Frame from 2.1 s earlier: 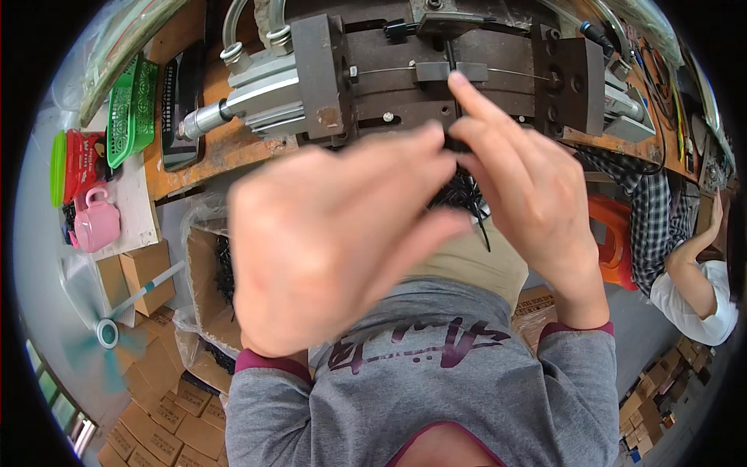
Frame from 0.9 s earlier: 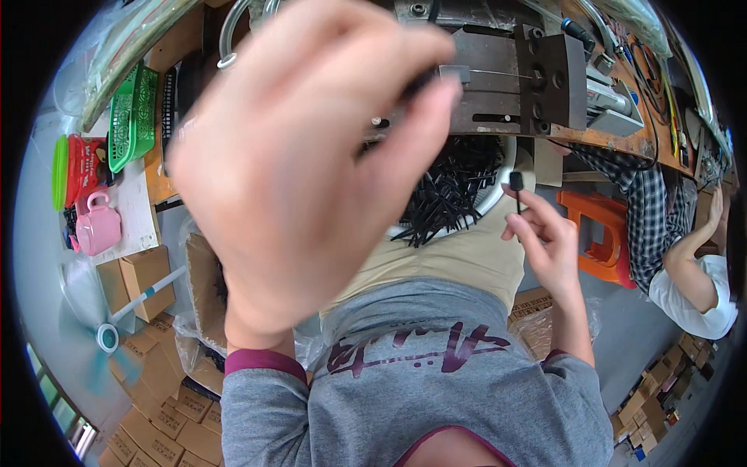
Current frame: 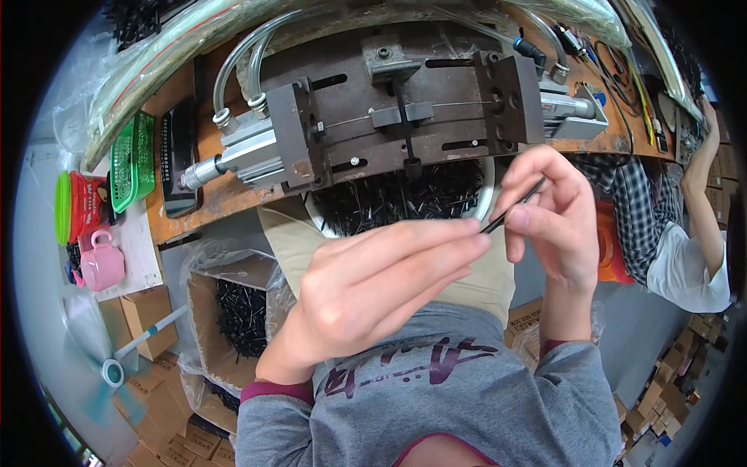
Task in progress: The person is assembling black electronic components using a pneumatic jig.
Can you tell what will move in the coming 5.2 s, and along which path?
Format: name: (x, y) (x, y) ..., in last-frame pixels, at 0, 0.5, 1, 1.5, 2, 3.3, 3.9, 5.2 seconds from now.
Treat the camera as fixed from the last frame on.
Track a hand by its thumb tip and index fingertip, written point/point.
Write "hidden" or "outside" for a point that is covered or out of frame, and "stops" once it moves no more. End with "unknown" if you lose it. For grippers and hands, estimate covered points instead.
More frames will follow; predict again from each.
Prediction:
black stemmed component: (511, 208) (479, 224) (479, 216) (471, 213) (403, 109) (404, 115) (386, 110) hidden
black stemmed component: hidden hidden hidden hidden hidden (499, 33) (442, 142) hidden
left hand: (457, 274)/(474, 244) (455, 298)/(463, 272) (447, 294)/(454, 266) (444, 293)/(450, 260) (414, 194)/(411, 167) (413, 195)/(413, 170) (433, 207)/(433, 151) (412, 125)/(410, 64)
right hand: (507, 209)/(502, 187) (528, 148)/(499, 151) (512, 154)/(488, 169) (490, 173)/(475, 175) outside (551, 74)/(534, 41) (451, 58)/(446, 54) (464, 123)/(421, 81)

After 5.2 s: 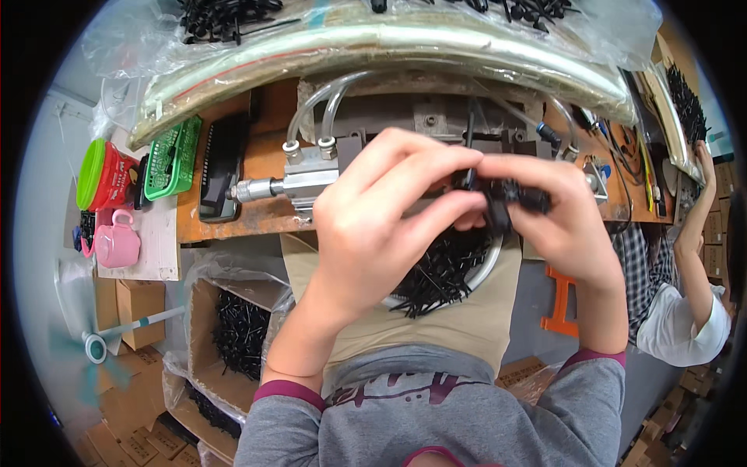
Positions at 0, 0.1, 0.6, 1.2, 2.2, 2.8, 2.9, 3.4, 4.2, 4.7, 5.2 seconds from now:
black stemmed component: (469, 149) (445, 175) (441, 171) (436, 183) hidden hidden hidden hidden hidden hidden hidden
small bunch of black stemmed components: (516, 201) (547, 221) (557, 245) (547, 240) (500, 250) (526, 227) (514, 204) (439, 171) hidden hidden hidden
black stemmed component: hidden hidden hidden hidden (465, 214) (440, 171) (440, 171) hidden hidden hidden hidden
black stemmed component: hidden hidden hidden hidden hidden hidden hidden hidden (429, 149) (438, 169) (454, 188)
left hand: (455, 190)/(465, 145) (442, 241)/(450, 207) (441, 242)/(443, 217) (444, 256)/(448, 229) (453, 273)/(462, 238) (436, 240)/(440, 219) (443, 252)/(448, 222) (392, 11)/outside (442, 244)/(437, 212) (445, 244)/(440, 224) (221, 165)/(210, 170)
right hand: (493, 194)/(468, 157) (511, 208)/(496, 183) (535, 218)/(537, 186) (521, 212)/(530, 193) (489, 239)/(490, 207) (502, 259)/(529, 229) (497, 252)/(512, 229) (452, 243)/(448, 229) (534, 25)/outside (493, 15)/(481, 3) (510, 25)/(477, 2)

